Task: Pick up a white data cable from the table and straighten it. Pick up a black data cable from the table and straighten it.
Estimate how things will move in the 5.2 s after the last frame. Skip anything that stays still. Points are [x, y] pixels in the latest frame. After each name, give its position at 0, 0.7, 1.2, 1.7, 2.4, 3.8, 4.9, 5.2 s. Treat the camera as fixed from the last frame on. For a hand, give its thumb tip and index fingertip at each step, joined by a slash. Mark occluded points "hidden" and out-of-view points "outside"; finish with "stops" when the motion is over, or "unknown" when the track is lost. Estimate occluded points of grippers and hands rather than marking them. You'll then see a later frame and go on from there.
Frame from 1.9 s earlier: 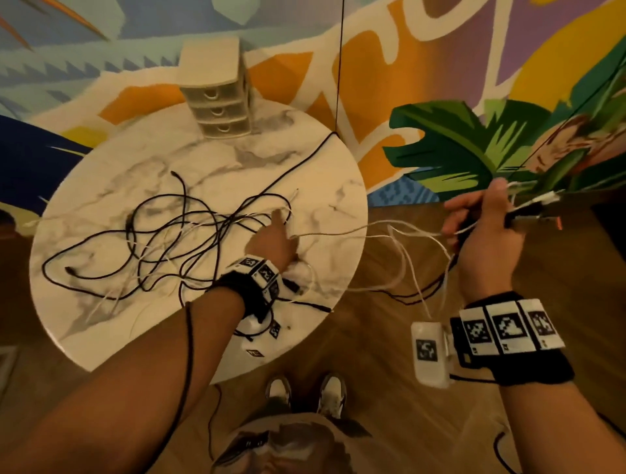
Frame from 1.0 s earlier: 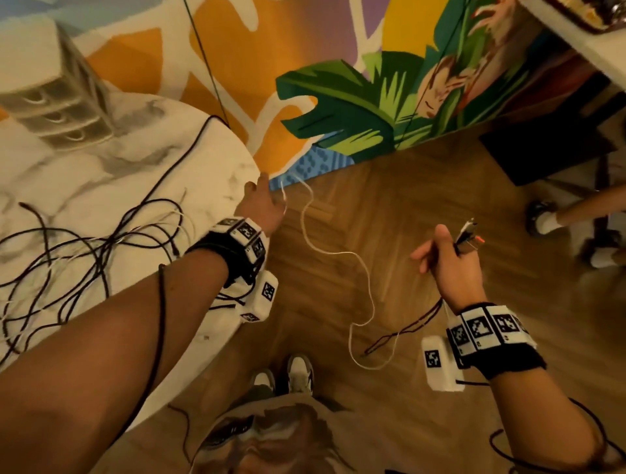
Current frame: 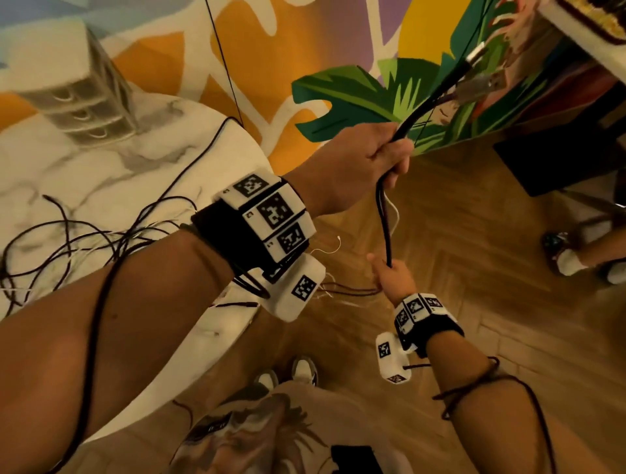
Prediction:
bundle of data cables: [391, 156] [384, 229] [331, 236] [286, 304] [283, 278] [245, 264] [222, 237] [246, 227]
black data cable: [99, 270] [99, 270] [99, 270] [99, 270] [99, 270] [114, 308] [152, 267] [162, 226]
left hand: [403, 141]/[399, 169] [378, 246]/[377, 262] [328, 216]/[316, 198] [319, 253]/[308, 248] [220, 322]/[228, 298] [210, 301]/[218, 279] [135, 282]/[142, 286] [86, 237]/[93, 241]
right hand: [368, 254]/[375, 273] [356, 214]/[333, 207] [299, 229]/[289, 249] [297, 260]/[272, 273] [261, 271]/[257, 292] [217, 249]/[211, 284] [192, 227]/[161, 237] [224, 209]/[212, 244]

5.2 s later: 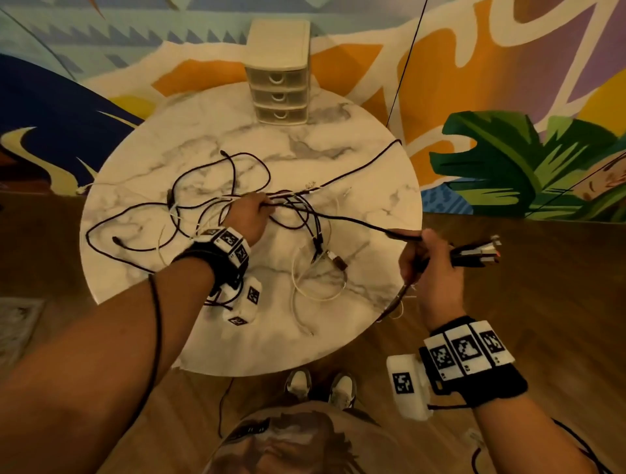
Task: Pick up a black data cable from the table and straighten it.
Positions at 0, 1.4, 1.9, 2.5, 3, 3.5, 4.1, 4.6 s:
bundle of data cables: [450, 258] [460, 190] [380, 211] [399, 217] [426, 216] [400, 219] [404, 214] [405, 210]
black data cable: [333, 218] [339, 179] [363, 191] [368, 182] [331, 211] [321, 230] [308, 216] [323, 168]
left hand: [270, 205]/[269, 209] [266, 190]/[266, 199] [328, 216]/[325, 217] [305, 182]/[307, 183] [268, 223]/[271, 230] [275, 239]/[276, 242] [234, 225]/[233, 229] [284, 237]/[274, 247]
right hand: [428, 232]/[408, 260] [449, 159]/[416, 167] [349, 194]/[323, 195] [373, 189]/[344, 187] [407, 183]/[367, 199] [379, 194]/[352, 224] [382, 187]/[355, 221] [387, 183]/[364, 175]

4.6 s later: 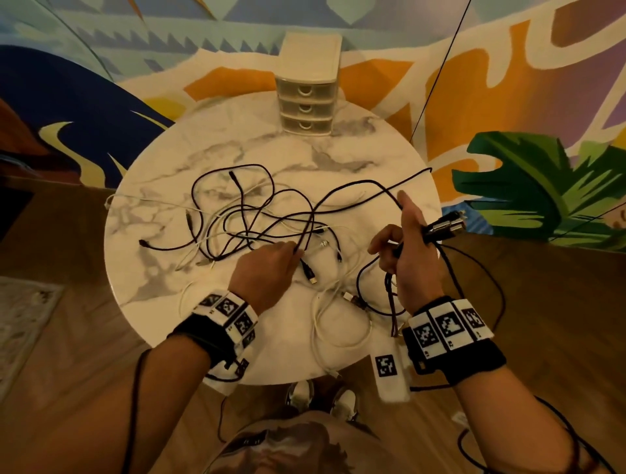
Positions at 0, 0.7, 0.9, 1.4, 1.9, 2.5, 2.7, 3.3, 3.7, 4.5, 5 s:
bundle of data cables: [428, 235] [413, 237] [430, 237] [475, 248] [570, 354] outside outside outside outside outside [566, 357]
thin white data cable: hidden hidden hidden hidden [464, 340] [501, 377] [501, 376] hidden hidden hidden hidden
black data cable: [347, 186] [319, 230] [320, 222] [371, 244] [523, 270] [476, 390] [515, 431] [578, 466] outside hidden hidden
left hand: [302, 250]/[291, 259] [245, 216]/[244, 219] [237, 207]/[232, 218] [306, 275]/[304, 286] [509, 216]/[492, 229] [478, 259]/[474, 242] [488, 314]/[488, 300] outside outside [624, 405]/[608, 421] [537, 372]/[530, 359]
right hand: [411, 205]/[389, 195] [392, 215]/[371, 243] [411, 214]/[386, 242] [461, 221]/[432, 247] [552, 323]/[504, 334] outside outside outside/[578, 393] [514, 391]/[502, 394] outside/[580, 345] [539, 325]/[500, 323]

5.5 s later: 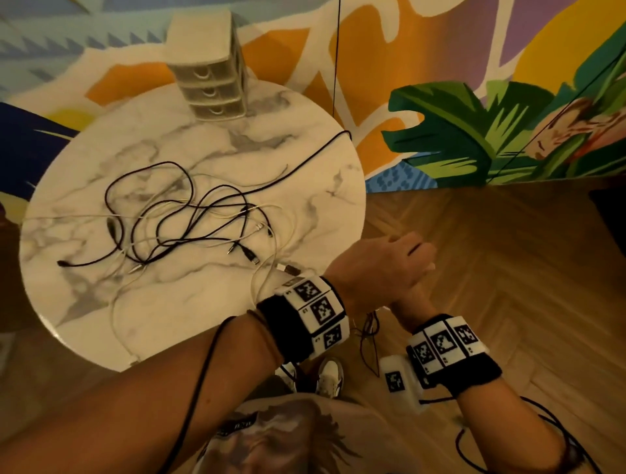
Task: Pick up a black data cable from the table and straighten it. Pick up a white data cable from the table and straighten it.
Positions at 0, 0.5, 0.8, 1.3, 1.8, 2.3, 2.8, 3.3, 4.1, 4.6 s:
bundle of data cables: [372, 321] [373, 273] [366, 273] [326, 264] [378, 245] [386, 237] [332, 225] [320, 227] [314, 254] [297, 234]
white data cable: [268, 269] [268, 269] [268, 277] [288, 292] [283, 238] [307, 261] [289, 230] [275, 243] [266, 230] [249, 224]
left hand: [427, 263]/[415, 261] [315, 252]/[309, 250] [265, 331]/[269, 318] [299, 288]/[303, 276] [207, 227]/[206, 235] [274, 279]/[259, 293] [276, 224]/[270, 233] [278, 328]/[289, 303] [228, 184]/[231, 190] [221, 189]/[228, 208]
right hand: [364, 281]/[356, 268] [345, 262]/[323, 284] [341, 265]/[323, 287] [307, 259]/[298, 280] [361, 227]/[342, 250] [375, 216]/[351, 235] [308, 209]/[290, 204] [298, 219]/[302, 240] [290, 252]/[300, 269] [278, 228]/[266, 231]

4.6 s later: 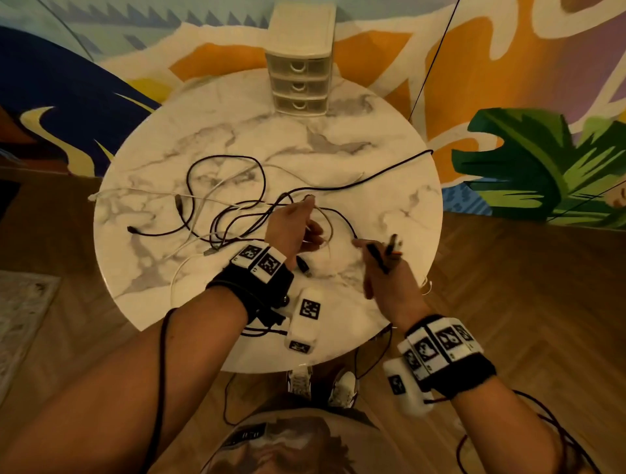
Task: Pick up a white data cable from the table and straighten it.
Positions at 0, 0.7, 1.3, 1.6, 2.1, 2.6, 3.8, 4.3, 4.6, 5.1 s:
bundle of data cables: [383, 259] [394, 258] [339, 217] [330, 218] [366, 248] [393, 234] [290, 224] [359, 220] [347, 226] [308, 224]
white data cable: [328, 235] [347, 230] [319, 210] [319, 207] [328, 240] [329, 212] [309, 310] [325, 279] [325, 299] [315, 301]
left hand: [312, 196]/[316, 217] [289, 188]/[301, 189] [315, 190]/[322, 192] [312, 192]/[318, 195] [262, 192]/[267, 194] [253, 194]/[252, 201] [267, 206]/[268, 190] [246, 219]/[248, 205] [255, 195]/[251, 181] [282, 217]/[270, 203]
right hand: [365, 249]/[350, 248] [379, 254]/[370, 256] [325, 214]/[322, 212] [321, 221]/[316, 233] [343, 249]/[351, 275] [372, 231]/[384, 256] [278, 227]/[276, 239] [342, 218]/[345, 242] [332, 222]/[327, 227] [289, 230]/[294, 254]

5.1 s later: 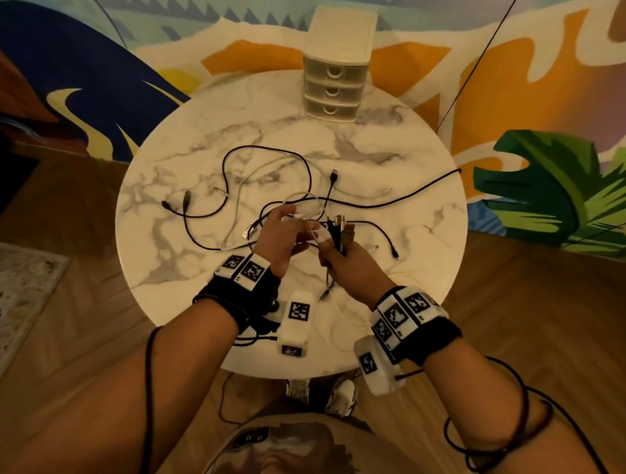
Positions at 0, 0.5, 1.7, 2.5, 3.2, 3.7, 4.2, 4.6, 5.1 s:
bundle of data cables: [338, 235] [386, 257] [459, 261] [561, 311] outside outside outside outside outside
white data cable: [337, 313] [347, 315] [368, 322] [436, 329] outside [602, 404] outside outside outside
left hand: [310, 225]/[299, 209] [306, 214]/[303, 228] [397, 241]/[405, 228] [358, 304]/[351, 301] [542, 267]/[528, 280] [540, 345]/[550, 333] outside outside outside
right hand: [318, 239]/[322, 265] [358, 256]/[367, 280] [429, 235]/[402, 278] [530, 284]/[468, 282] outside/[625, 377] outside [604, 358]/[594, 368] [522, 372]/[526, 392] [532, 402]/[521, 411]

